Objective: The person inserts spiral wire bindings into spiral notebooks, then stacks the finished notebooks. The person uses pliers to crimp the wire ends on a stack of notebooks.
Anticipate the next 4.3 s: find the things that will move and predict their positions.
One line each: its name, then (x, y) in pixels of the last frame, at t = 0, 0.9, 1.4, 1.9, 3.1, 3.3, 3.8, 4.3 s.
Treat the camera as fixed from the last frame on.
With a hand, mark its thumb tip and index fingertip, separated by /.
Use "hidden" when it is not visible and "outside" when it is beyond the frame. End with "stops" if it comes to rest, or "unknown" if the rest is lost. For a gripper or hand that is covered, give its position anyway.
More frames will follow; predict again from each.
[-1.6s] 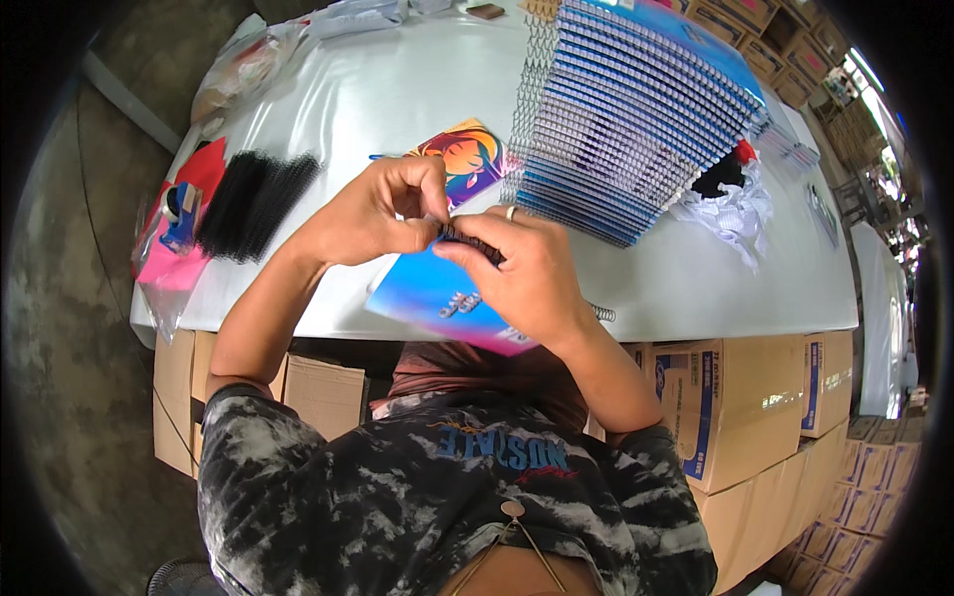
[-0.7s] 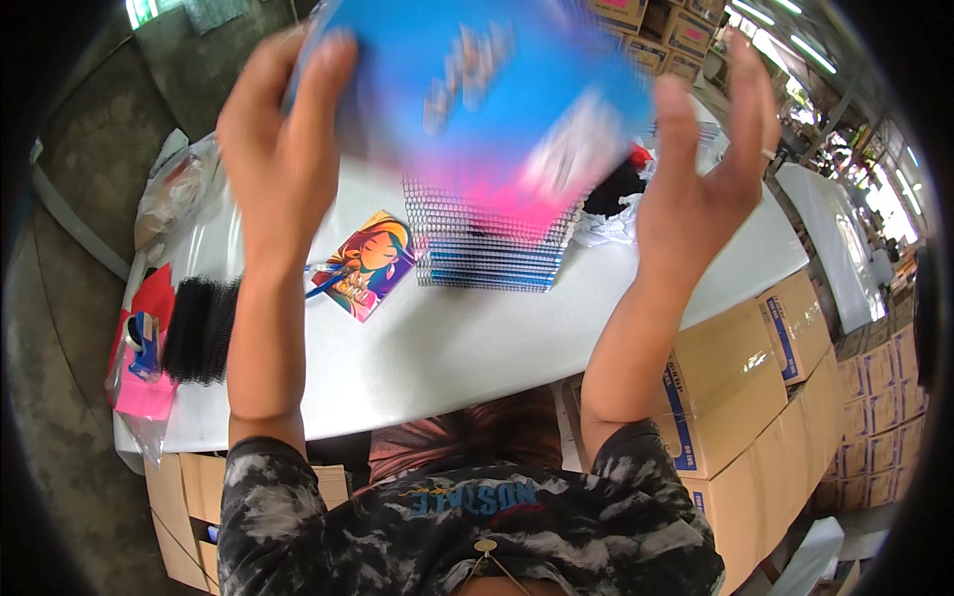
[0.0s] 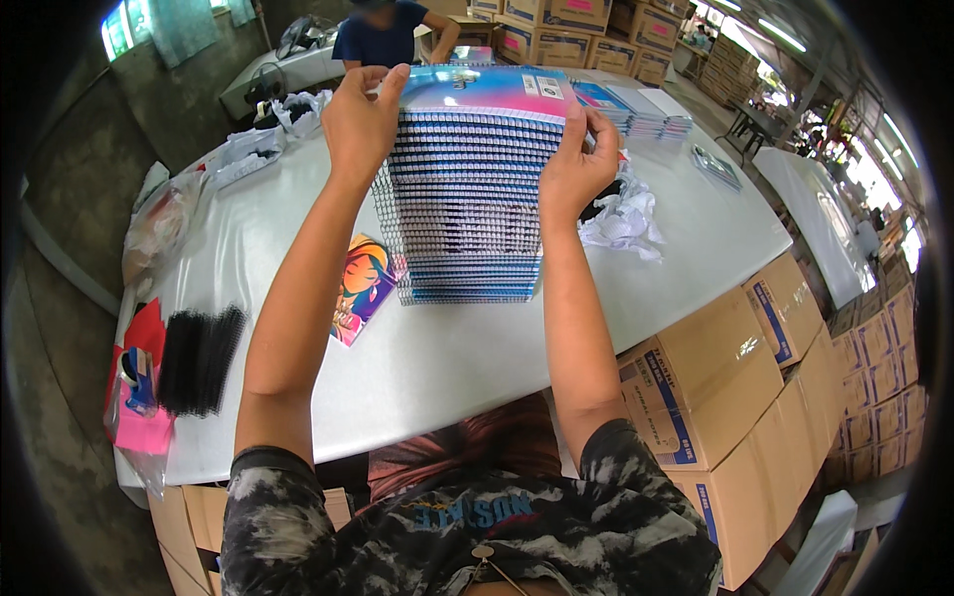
spiral notebook with cartoon girl cover and blue back: (361, 283) (361, 283) (364, 271) (358, 284) (404, 427) (447, 374) (426, 337) (422, 353)
blue-handled pliers: hidden hidden (309, 304) (295, 311) (388, 363) (385, 322) (370, 304) (370, 304)
left hand: (399, 76)/(382, 79) (346, 91)/(346, 98) (376, 284)/(352, 267) (367, 272)/(330, 262) (390, 375)/(392, 347) (370, 347)/(363, 292) (385, 353)/(379, 325) (385, 370)/(392, 355)
right hand: (572, 107)/(578, 108) (564, 126)/(584, 115) (578, 595)/outside (573, 588)/outside (444, 422)/(435, 406) (492, 369)/(492, 356) (474, 337)/(470, 317) (460, 361)/(459, 340)

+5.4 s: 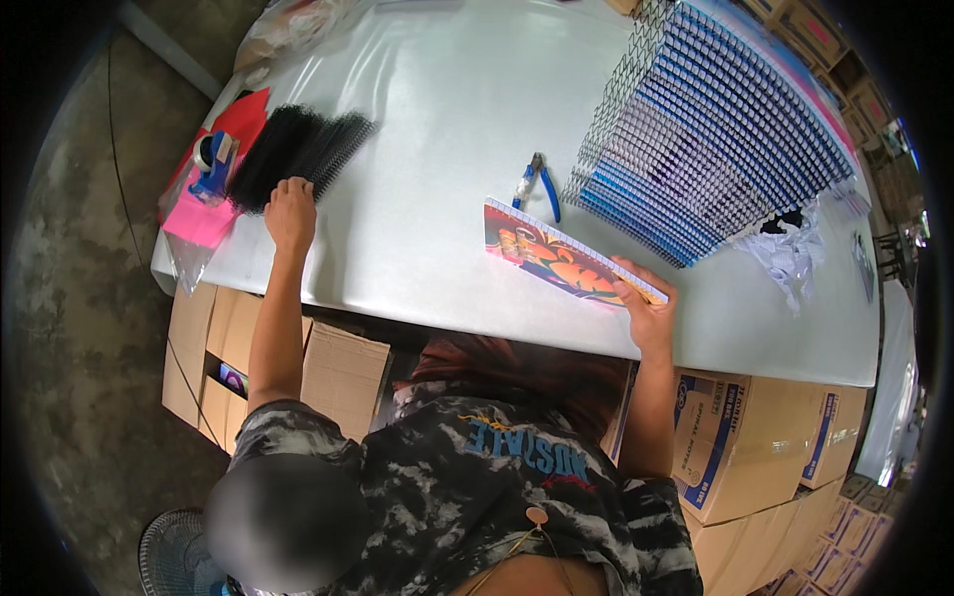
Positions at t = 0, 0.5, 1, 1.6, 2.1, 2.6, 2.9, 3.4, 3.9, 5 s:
spiral notebook with cartoon girl cover and blue back: (566, 259) (566, 263) (561, 260) (573, 252) (570, 257) (572, 260) (563, 265) (548, 278) (533, 288) (521, 285)
black spiral wire coil: hidden hidden (384, 140) (482, 190) (441, 223) (466, 190) (483, 189) (451, 169) (433, 189) (422, 188)
left hand: (314, 185)/(301, 185) (325, 198)/(313, 198) (357, 140)/(377, 136) (478, 183)/(469, 205) (484, 167)/(463, 213) (482, 205)/(491, 182) (489, 205)/(493, 182) (490, 311)/(497, 225) (479, 286)/(453, 205) (532, 209)/(524, 131)
right hand: (616, 283)/(614, 260) (610, 290)/(609, 269) (602, 289)/(600, 263) (613, 274)/(616, 254) (609, 282)/(611, 261) (609, 282)/(610, 262) (600, 289)/(598, 268) (582, 303)/(580, 278) (556, 315)/(558, 288) (535, 305)/(534, 281)

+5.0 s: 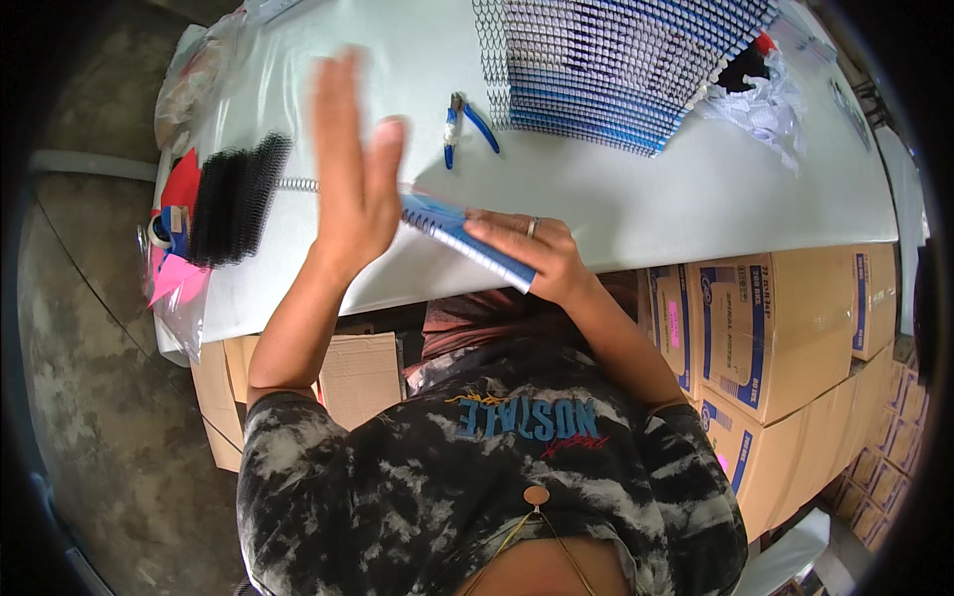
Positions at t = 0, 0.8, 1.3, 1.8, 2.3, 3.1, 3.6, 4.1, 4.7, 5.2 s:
spiral notebook with cartoon girl cover and blue back: (462, 235) (462, 206) (453, 244) (437, 217) (418, 190) (627, 322) (607, 253) (462, 162) (436, 43) hidden
black spiral wire coil: (316, 186) (374, 160) (406, 224) (364, 188) (409, 174) (644, 268) (633, 228) (510, 103) outside outside
left hand: (438, 154)/(393, 82) (463, 298)/(445, 194) (445, 238)/(328, 140) (475, 306)/(443, 211) (512, 315)/(484, 223) (588, 196)/(582, 195) (556, 156)/(553, 146) (412, 92)/(424, 75) (310, 28)/outside unknown
right hand: (488, 249)/(472, 226) (501, 214)/(485, 189) (486, 239)/(470, 214) (476, 244)/(463, 220) (471, 239)/(465, 190) (623, 285)/(645, 228) (603, 217)/(607, 201) (458, 109)/(475, 77) unknown

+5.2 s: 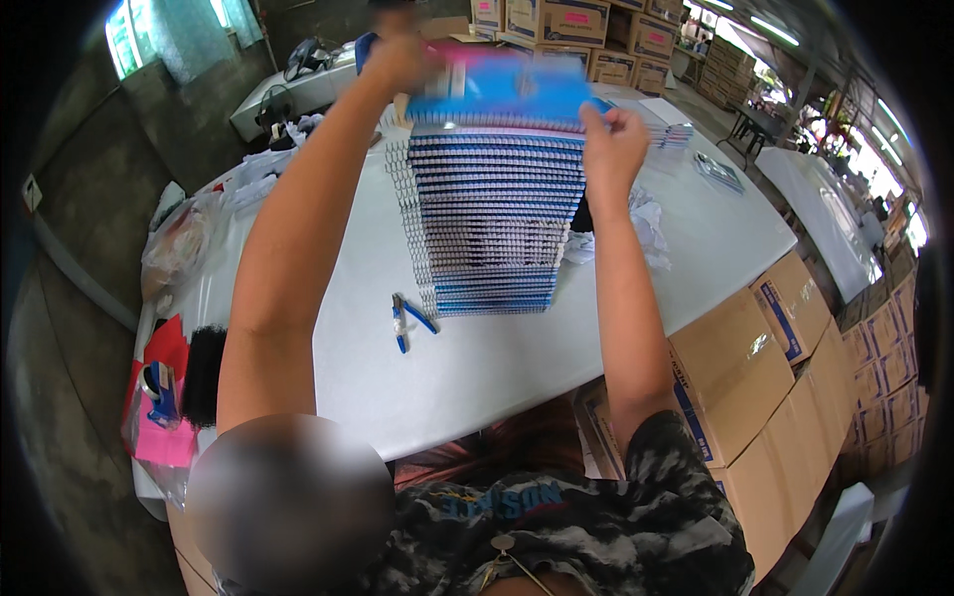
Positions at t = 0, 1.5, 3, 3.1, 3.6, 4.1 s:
spiral notebook with cartoon girl cover and blue back: (499, 86) (506, 126) stops
black spiral wire coil: (484, 119) (494, 140) stops
tall stack of spiral notebooks: (489, 216) (487, 232) (570, 201) (570, 201) (532, 209) (487, 235)
left hand: (441, 67)/(423, 44) (400, 238)/(426, 252) (282, 467)/(267, 462) (303, 436)/(289, 427) (429, 224)/(463, 236) (415, 262)/(440, 261)
right hand: (590, 102)/(607, 109) (605, 264)/(585, 264) (624, 270)/(600, 279) (627, 254)/(601, 255) (595, 256)/(584, 243) (585, 269)/(561, 255)

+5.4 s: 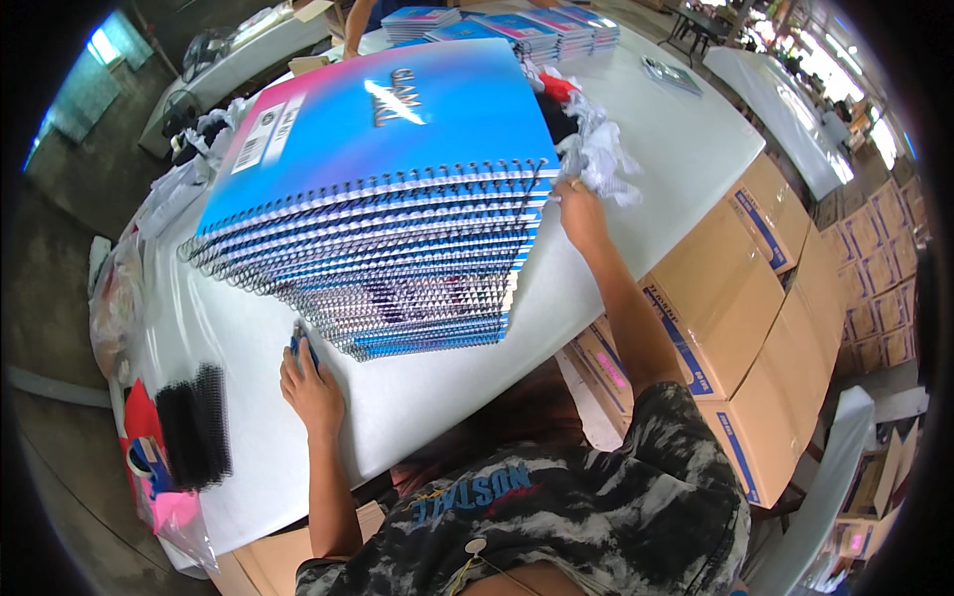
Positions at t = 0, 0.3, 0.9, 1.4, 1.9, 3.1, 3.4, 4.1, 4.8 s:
blue-handled pliers: (303, 347) (309, 359) (354, 405) (395, 399) (408, 392) (402, 377) stops
white wrapper holding black wire scraps: (587, 142) (599, 202) (573, 240) (536, 293) stops
left hand: (325, 367)/(300, 340) (323, 374)/(291, 356) (332, 402)/(350, 384) (375, 399)/(388, 391) (383, 385)/(408, 376) (374, 364)/(413, 365) (371, 363)/(413, 361) (372, 362)/(419, 359) (369, 369)/(414, 365)
right hand: (561, 199)/(556, 194) (555, 259)/(555, 255) (397, 434)/(382, 414) (378, 340)/(367, 328) (374, 338)/(365, 328) (372, 328)/(369, 328) (370, 328)/(364, 329) (363, 338)/(362, 323) (359, 330)/(364, 318)

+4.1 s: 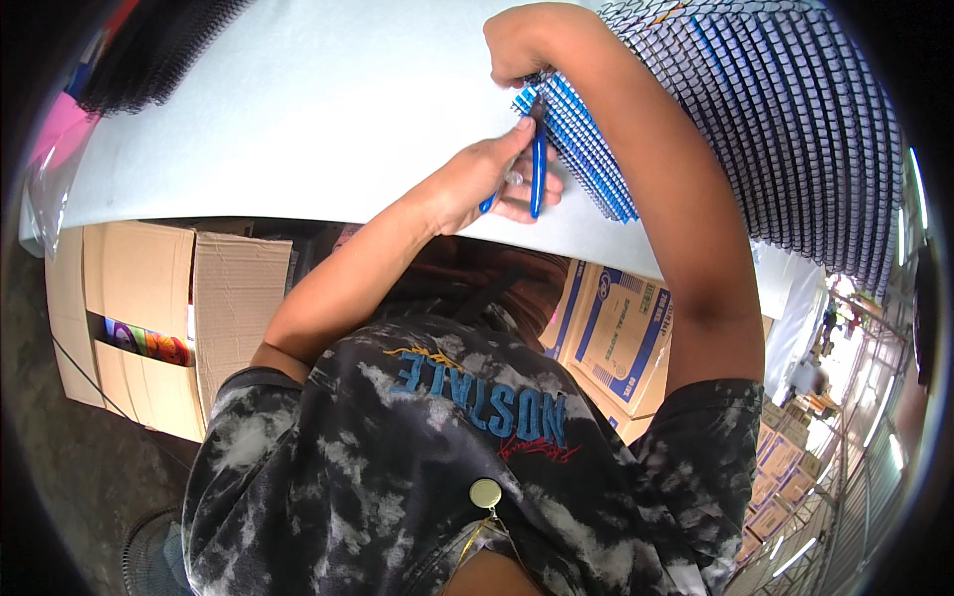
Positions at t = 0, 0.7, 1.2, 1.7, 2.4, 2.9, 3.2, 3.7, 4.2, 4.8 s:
blue-handled pliers: (526, 155) (525, 153) (533, 152) (544, 149) (541, 139) (548, 140) (557, 134) (561, 135) (564, 138) (571, 133)
left hand: (523, 113)/(552, 159) (521, 116)/(548, 160) (531, 109)/(560, 157) (541, 103)/(572, 154) (535, 96)/(563, 146) (543, 97)/(574, 147) (553, 84)/(583, 137) (557, 87)/(585, 146) (558, 87)/(593, 143) (570, 86)/(600, 143)
right hand: (515, 81)/(519, 68) (539, 74)/(548, 70) (539, 71)/(540, 75) (534, 66)/(521, 69) (532, 60)/(528, 64) (567, 64)/(562, 52) (574, 61)/(574, 54) (559, 56)/(557, 55) (594, 53)/(562, 53) (600, 43)/(563, 39)

